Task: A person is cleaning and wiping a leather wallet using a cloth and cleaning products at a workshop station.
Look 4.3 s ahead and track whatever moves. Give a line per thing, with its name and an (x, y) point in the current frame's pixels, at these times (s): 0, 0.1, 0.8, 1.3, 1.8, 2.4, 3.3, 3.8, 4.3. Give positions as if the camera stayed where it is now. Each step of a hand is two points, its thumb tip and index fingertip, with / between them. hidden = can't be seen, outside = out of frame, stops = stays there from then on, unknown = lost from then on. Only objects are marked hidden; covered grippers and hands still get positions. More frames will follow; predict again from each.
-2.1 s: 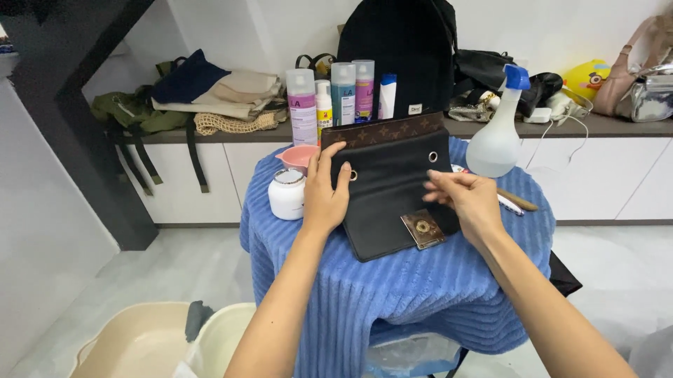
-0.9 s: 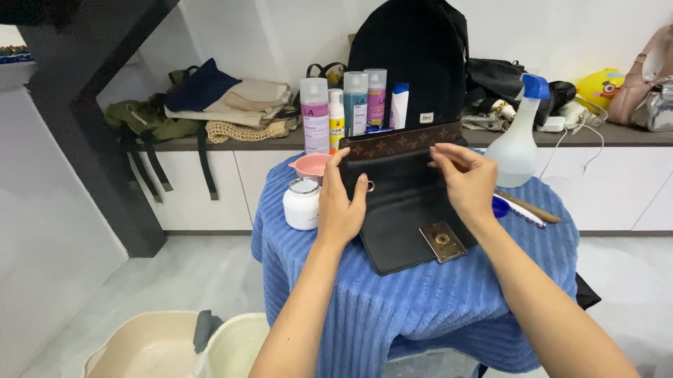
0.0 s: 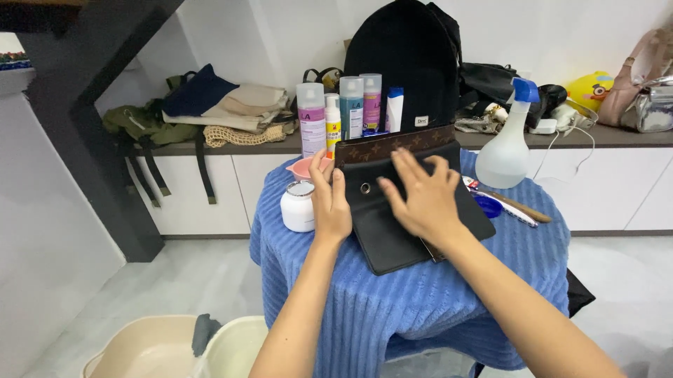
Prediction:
right hand: (384, 182)/(395, 154) (364, 197)/(370, 161) (385, 173)/(402, 153) (348, 201)/(348, 164) (354, 198)/(343, 168) (400, 163)/(400, 154) (389, 175)/(408, 147) (376, 188)/(403, 152) (343, 201)/(367, 167)

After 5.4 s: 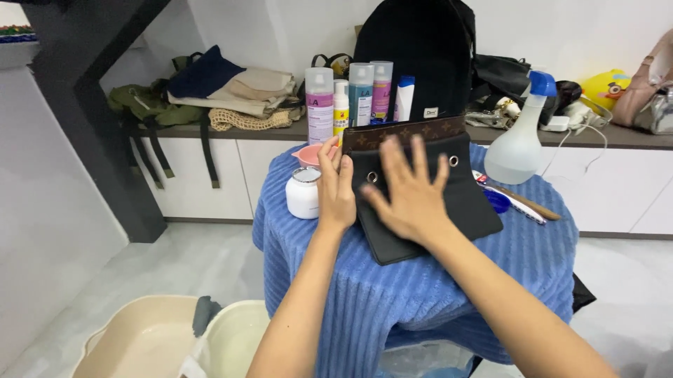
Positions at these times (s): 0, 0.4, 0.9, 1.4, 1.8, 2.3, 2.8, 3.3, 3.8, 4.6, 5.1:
right hand: (364, 190)/(384, 144) (361, 191)/(371, 145) (362, 177)/(379, 147) (385, 181)/(383, 148) (424, 158)/(447, 134) (357, 193)/(356, 152) (436, 149)/(459, 132) (368, 172)/(378, 147) (365, 167)/(374, 156) (350, 152)/(376, 159) (371, 148)/(374, 142)

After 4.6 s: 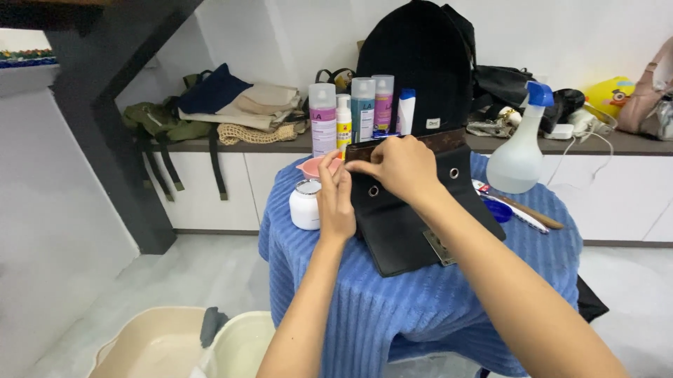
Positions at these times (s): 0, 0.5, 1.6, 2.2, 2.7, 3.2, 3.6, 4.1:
right hand: (349, 167)/(375, 173) (369, 162)/(373, 157) (386, 172)/(380, 164) (370, 209)/(365, 173) (389, 181)/(401, 145) (359, 218)/(361, 168) (355, 231)/(346, 191) (368, 159)/(385, 113)

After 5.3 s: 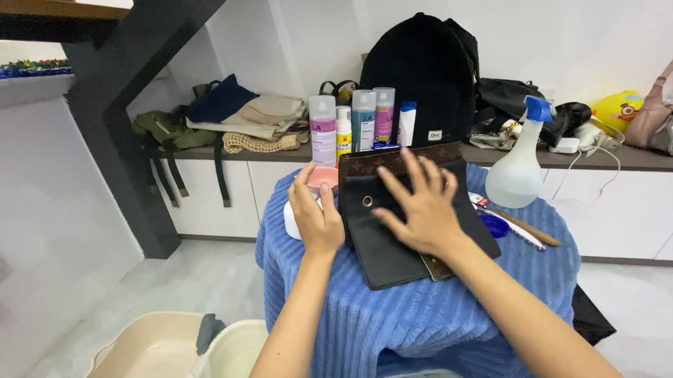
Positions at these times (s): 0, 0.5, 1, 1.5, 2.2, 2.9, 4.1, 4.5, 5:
white cream jar: (294, 217) (294, 217) (306, 211) (308, 209) (352, 209) (357, 213) (308, 212) (301, 215) (301, 215)
left hand: (322, 186)/(312, 165) (307, 187)/(291, 177) (340, 202)/(276, 185) (331, 217)/(286, 186) (367, 225)/(353, 213) (367, 224)/(373, 220) (334, 217)/(288, 194) (356, 170)/(329, 152) (353, 172)/(353, 182)
right hand: (377, 210)/(380, 172) (405, 189)/(416, 179) (490, 168)/(492, 193) (469, 167)/(470, 185) (370, 260)/(375, 224) (365, 264)/(376, 228) (480, 168)/(459, 173) (422, 204)/(419, 183) (428, 197)/(435, 163)

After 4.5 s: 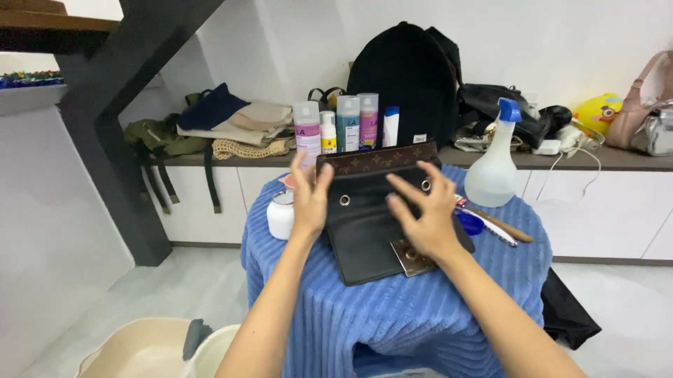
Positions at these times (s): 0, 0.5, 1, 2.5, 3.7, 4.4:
left hand: (328, 166)/(304, 151) (331, 171)/(332, 181) (333, 174)/(335, 188) (322, 173)/(332, 191) (318, 176)/(321, 176) (310, 179)/(319, 178)
right hand: (393, 199)/(391, 178) (399, 191)/(404, 159) (364, 223)/(369, 190) (344, 233)/(361, 193) (335, 222)/(366, 192) (339, 235)/(358, 200)

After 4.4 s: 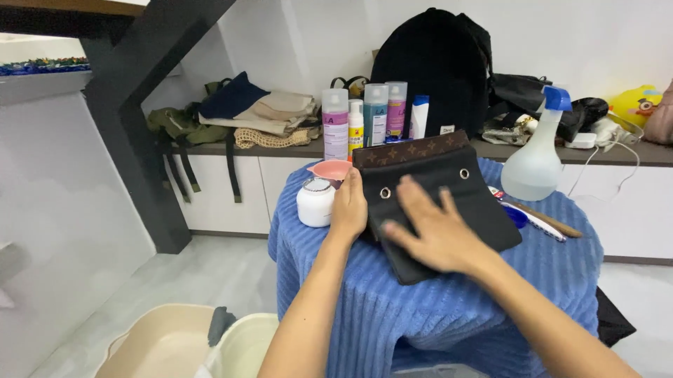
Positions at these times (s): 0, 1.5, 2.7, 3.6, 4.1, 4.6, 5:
left hand: (351, 168)/(355, 168) (354, 170)/(355, 169) (375, 169)/(373, 170) (374, 167)/(375, 173) (375, 167)/(375, 170) stops
right hand: (383, 227)/(400, 191) (405, 224)/(421, 189) (382, 253)/(406, 207) (381, 245)/(393, 207) (377, 247)/(384, 208) (376, 237)/(384, 203) (373, 257)/(380, 218)

